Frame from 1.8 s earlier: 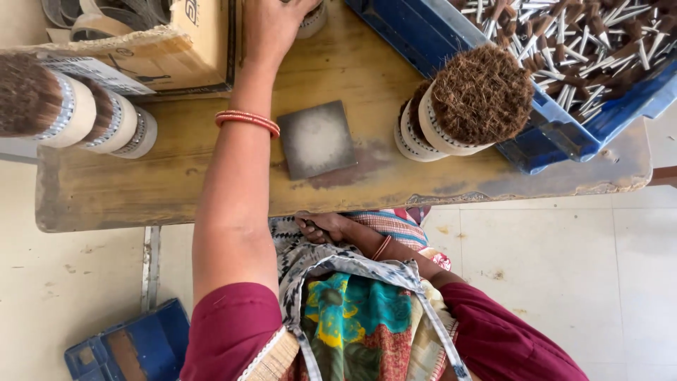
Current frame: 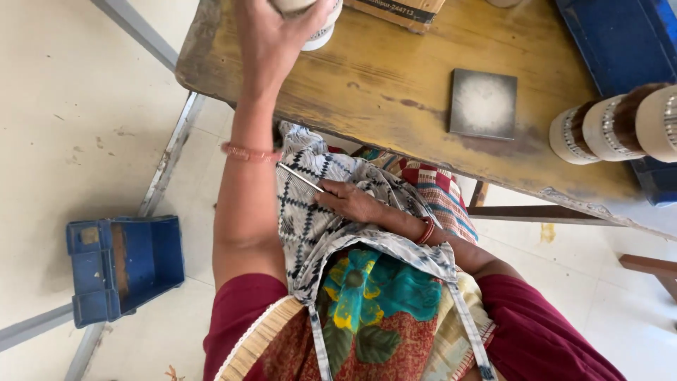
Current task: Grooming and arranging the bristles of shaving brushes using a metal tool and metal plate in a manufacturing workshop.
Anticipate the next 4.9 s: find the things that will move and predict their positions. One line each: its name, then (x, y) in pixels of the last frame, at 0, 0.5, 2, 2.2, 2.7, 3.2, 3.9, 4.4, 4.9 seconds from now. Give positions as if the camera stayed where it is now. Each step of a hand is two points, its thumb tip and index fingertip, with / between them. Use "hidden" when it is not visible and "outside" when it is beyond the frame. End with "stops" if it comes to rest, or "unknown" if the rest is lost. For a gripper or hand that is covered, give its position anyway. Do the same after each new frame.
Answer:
round banded bundle of brown bristles: hidden (229, 205) (219, 221) (264, 221) (221, 223) (210, 224) stops
metal comb: (303, 179) (234, 191) (218, 208) (221, 150) (221, 219) (230, 211) (209, 212) (225, 227) (214, 209)
right hand: (317, 199)/(321, 199) (264, 194)/(241, 181) (243, 200)/(218, 184) (250, 163)/(238, 145) (243, 215)/(214, 198) (248, 204)/(230, 189) (228, 208)/(219, 195) (241, 216)/(229, 200) (232, 212)/(230, 199)

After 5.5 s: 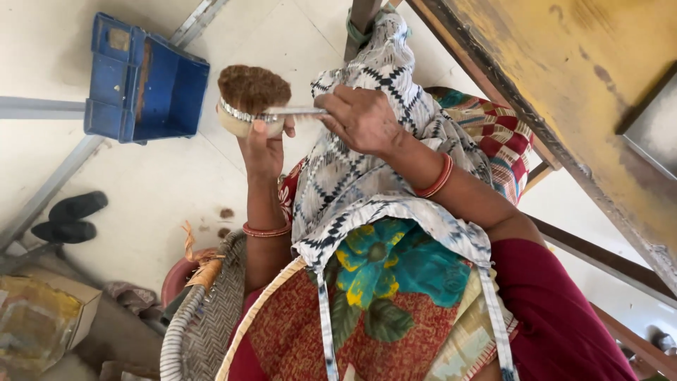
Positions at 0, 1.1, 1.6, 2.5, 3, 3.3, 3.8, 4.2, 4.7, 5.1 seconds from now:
round banded bundle of brown bristles: (253, 101) (259, 107) (258, 107) (262, 108) (248, 102) (259, 111) (250, 105) (256, 111) (263, 110) (290, 142)
metal comb: (296, 112) (284, 108) (271, 88) (276, 97) (308, 91) (283, 117) (272, 102) (310, 72) (280, 98) (318, 19)
left hand: (262, 127)/(246, 97) (265, 133)/(236, 90) (267, 132)/(240, 92) (266, 134)/(250, 93) (254, 127)/(262, 100) (263, 135)/(237, 96) (262, 129)/(235, 92) (253, 133)/(267, 96) (267, 135)/(243, 94) (279, 163)/(264, 103)
right hand: (318, 117)/(323, 104) (303, 115)/(314, 103) (294, 102)/(300, 90) (299, 110)/(310, 98) (323, 100)/(331, 94) (302, 125)/(316, 115) (291, 112)/(301, 101) (322, 90)/(333, 88) (300, 109)/(308, 95) (331, 53)/(337, 58)

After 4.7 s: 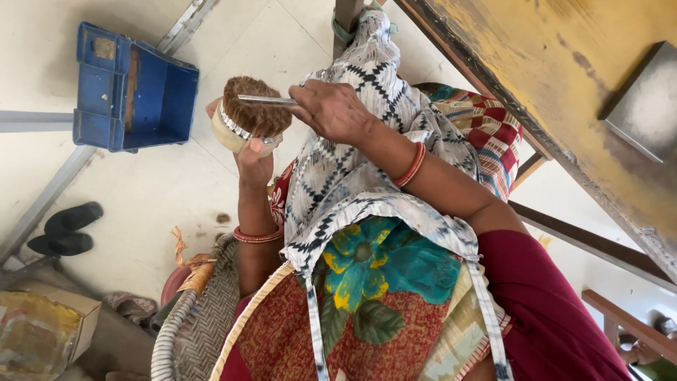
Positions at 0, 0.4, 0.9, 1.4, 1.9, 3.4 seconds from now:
round banded bundle of brown bristles: (252, 113) (279, 144) (247, 112) (260, 127) (423, 120) hidden
metal comb: (269, 101) (303, 19) (274, 121) (262, 67) (419, 89) hidden
left hand: (257, 138)/(232, 99) (269, 166)/(251, 106) (242, 138)/(249, 107) (275, 157)/(256, 102) (429, 167)/(407, 76) unknown
right hand: (290, 110)/(297, 96) (318, 52)/(325, 57) (296, 125)/(310, 114) (294, 78)/(307, 82) (422, 107)/(416, 131) (478, 90)/(454, 101)

